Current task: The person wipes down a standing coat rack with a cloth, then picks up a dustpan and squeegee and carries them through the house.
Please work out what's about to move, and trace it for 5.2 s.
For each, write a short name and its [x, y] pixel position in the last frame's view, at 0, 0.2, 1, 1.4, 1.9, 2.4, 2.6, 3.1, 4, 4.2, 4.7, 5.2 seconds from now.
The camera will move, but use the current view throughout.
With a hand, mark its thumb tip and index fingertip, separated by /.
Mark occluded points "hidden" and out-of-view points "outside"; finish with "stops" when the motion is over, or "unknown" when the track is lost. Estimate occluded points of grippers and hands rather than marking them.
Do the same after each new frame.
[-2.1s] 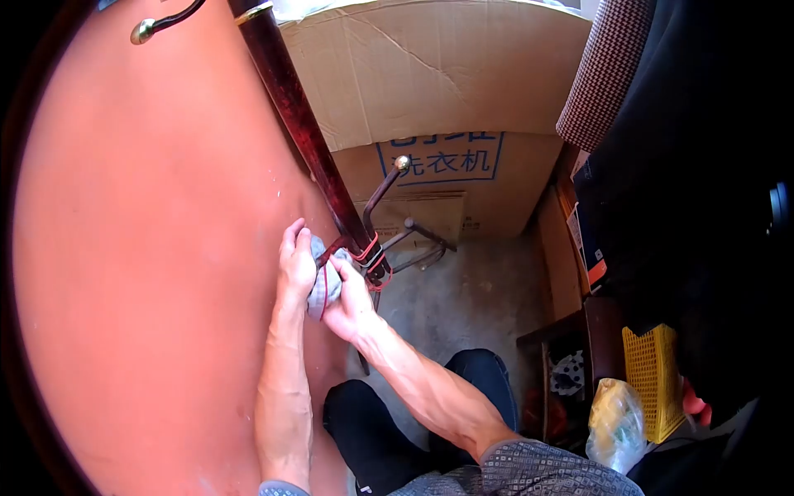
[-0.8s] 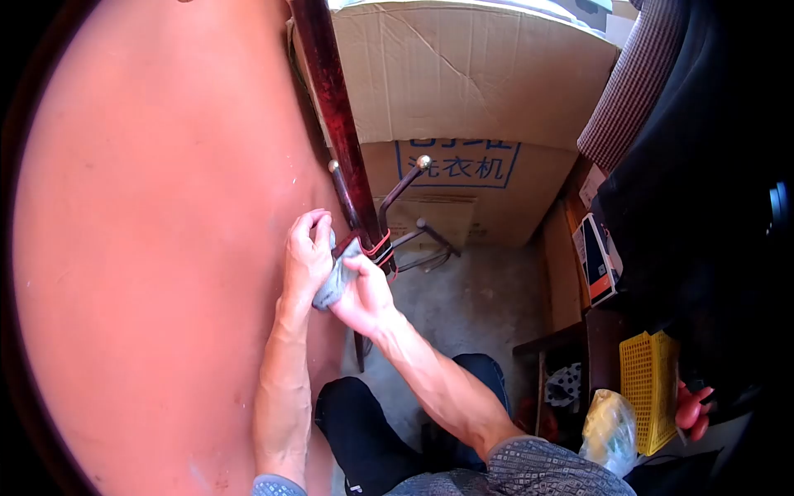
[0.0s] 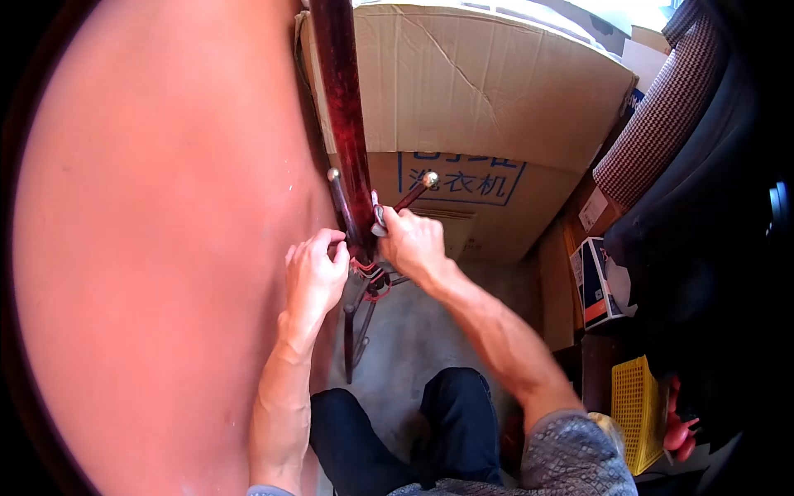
gray cloth with red trim: [380, 219] [406, 177] [401, 206] [391, 209] [377, 269] [378, 273] [370, 256] [385, 262] [336, 174] [342, 195] stops
left hand: [343, 244]/[337, 236] [342, 246]/[340, 241] [341, 244]/[340, 241] [344, 243]/[343, 237] [343, 242]/[344, 237] [341, 243]/[345, 240] [342, 246]/[346, 240] [342, 244]/[344, 238] [338, 187]/[336, 177] [348, 218]/[344, 208] [334, 182]/[338, 180] [335, 190]/[340, 185]
right hand: [385, 227]/[392, 218] [415, 188]/[421, 182] [414, 217]/[412, 192] [411, 212]/[394, 186] [384, 274]/[380, 257] [375, 268]/[379, 258] [369, 259]/[370, 242] [387, 269]/[388, 253] [383, 215]/[387, 208] stops

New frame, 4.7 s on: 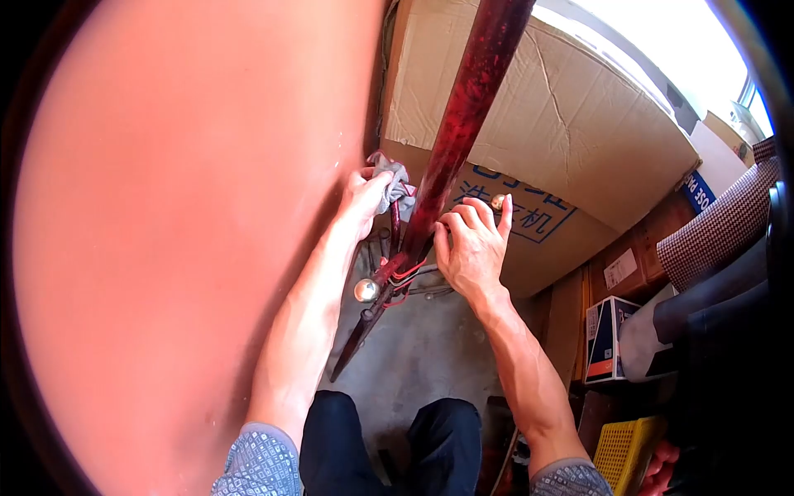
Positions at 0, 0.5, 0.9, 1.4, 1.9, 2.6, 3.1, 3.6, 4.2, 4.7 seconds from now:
gray cloth with red trim: [392, 184] [394, 186] [390, 228] [394, 183] [384, 182] [388, 240] [372, 265] [373, 268] [377, 232] [367, 233]
left hand: [388, 173]/[391, 172] [387, 181]/[392, 178] [395, 249]/[386, 237] [397, 170]/[397, 174] [377, 160]/[383, 159] [389, 248]/[393, 231] [370, 273]/[366, 261] [375, 269]/[374, 272] [378, 240]/[381, 229] [368, 244]/[370, 234]

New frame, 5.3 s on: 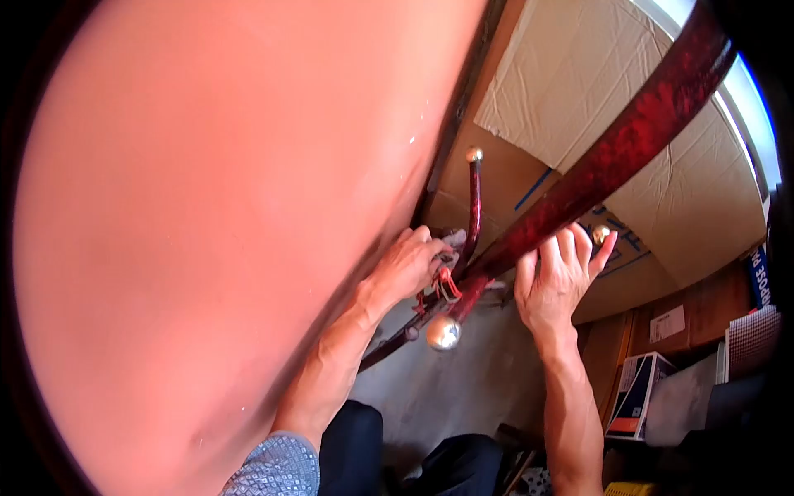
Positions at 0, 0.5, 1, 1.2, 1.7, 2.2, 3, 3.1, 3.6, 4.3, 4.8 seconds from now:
gray cloth with red trim: [448, 243] [405, 271] [422, 242] [425, 248] [419, 294] [385, 297] [398, 363] [408, 375] [483, 359] [514, 308] [507, 312]
left hand: [436, 267]/[447, 252] [405, 282]/[407, 273] [417, 246]/[416, 240] [426, 255]/[426, 250] [416, 296]/[418, 292] [379, 309]/[376, 298] [397, 370]/[387, 348] [406, 381]/[396, 356] [422, 346]/[409, 317] [431, 305]/[437, 289] [433, 306]/[439, 293]
right hand: [533, 245]/[539, 242] [534, 248]/[537, 238] [534, 251]/[539, 235] [534, 252]/[538, 241] [534, 248]/[538, 239] [525, 268]/[539, 240] [526, 271]/[544, 239] [534, 274]/[562, 233] [497, 354]/[493, 337] [506, 320]/[522, 298] [503, 331]/[513, 303]

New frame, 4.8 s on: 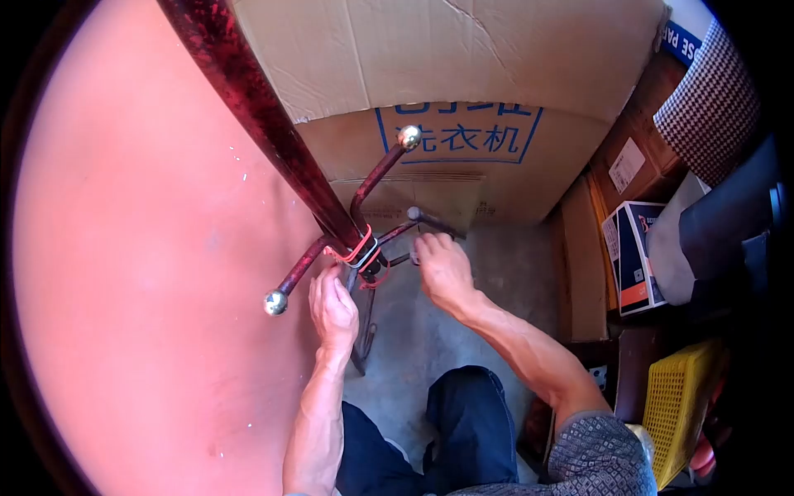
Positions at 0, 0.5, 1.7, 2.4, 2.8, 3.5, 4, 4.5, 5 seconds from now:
gray cloth with red trim: [416, 250] [399, 224] [405, 213] [438, 230] [429, 227] [452, 247] [439, 241] [439, 247] [396, 271]
right hand: [425, 269]/[416, 240] [412, 244]/[405, 223] [412, 182]/[411, 191] [447, 212]/[445, 211] [440, 226]/[433, 211] [456, 242]/[456, 236] [428, 250]/[431, 243] [437, 243]/[435, 235] [402, 287]/[396, 273]

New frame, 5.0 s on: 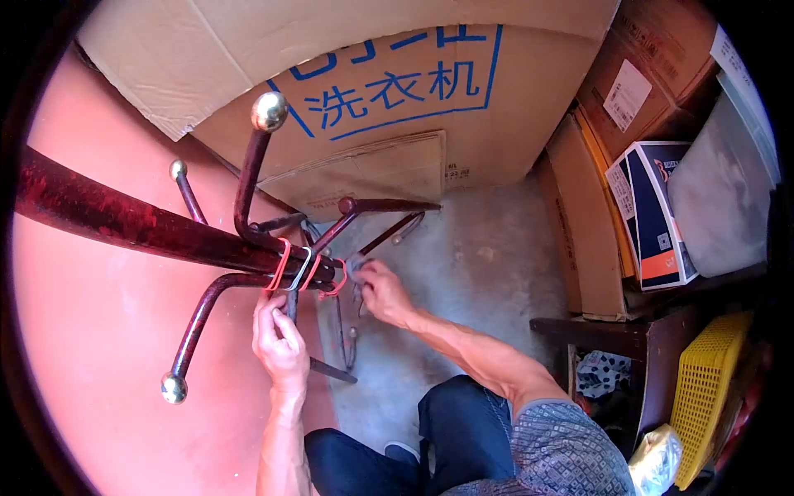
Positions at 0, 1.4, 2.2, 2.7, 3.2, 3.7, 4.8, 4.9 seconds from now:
gray cloth with red trim: [356, 270] [435, 211] [435, 225] [421, 227] [418, 222] [409, 236] [394, 246] [369, 243]
right hand: [366, 288]/[356, 273] [439, 206]/[441, 205] [439, 220]/[442, 223] [406, 225]/[420, 220] [401, 223]/[414, 227] [405, 227]/[407, 230] [382, 248]/[388, 243] [372, 251]/[378, 241]

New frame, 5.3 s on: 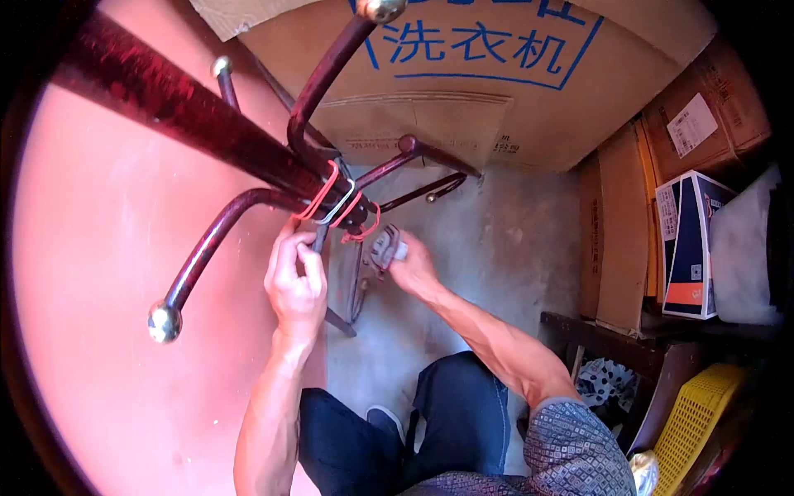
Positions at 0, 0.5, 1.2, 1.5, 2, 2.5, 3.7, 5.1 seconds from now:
gray cloth with red trim: [386, 249] [348, 309] [355, 292] [369, 317] [358, 312] [358, 318] [323, 295] [291, 285]
left hand: [302, 245]/[308, 239] [300, 245]/[308, 239] [303, 244]/[307, 235] [302, 245]/[306, 236] [303, 246]/[307, 240] [303, 246]/[308, 237] [303, 259]/[303, 221] [308, 302]/[297, 280]
right hand: [380, 247]/[380, 244] [346, 306]/[353, 292] [339, 305]/[348, 304] [364, 316]/[372, 308] [360, 318]/[356, 308] [363, 313]/[360, 301] [321, 328]/[322, 307] [321, 296]/[287, 274]

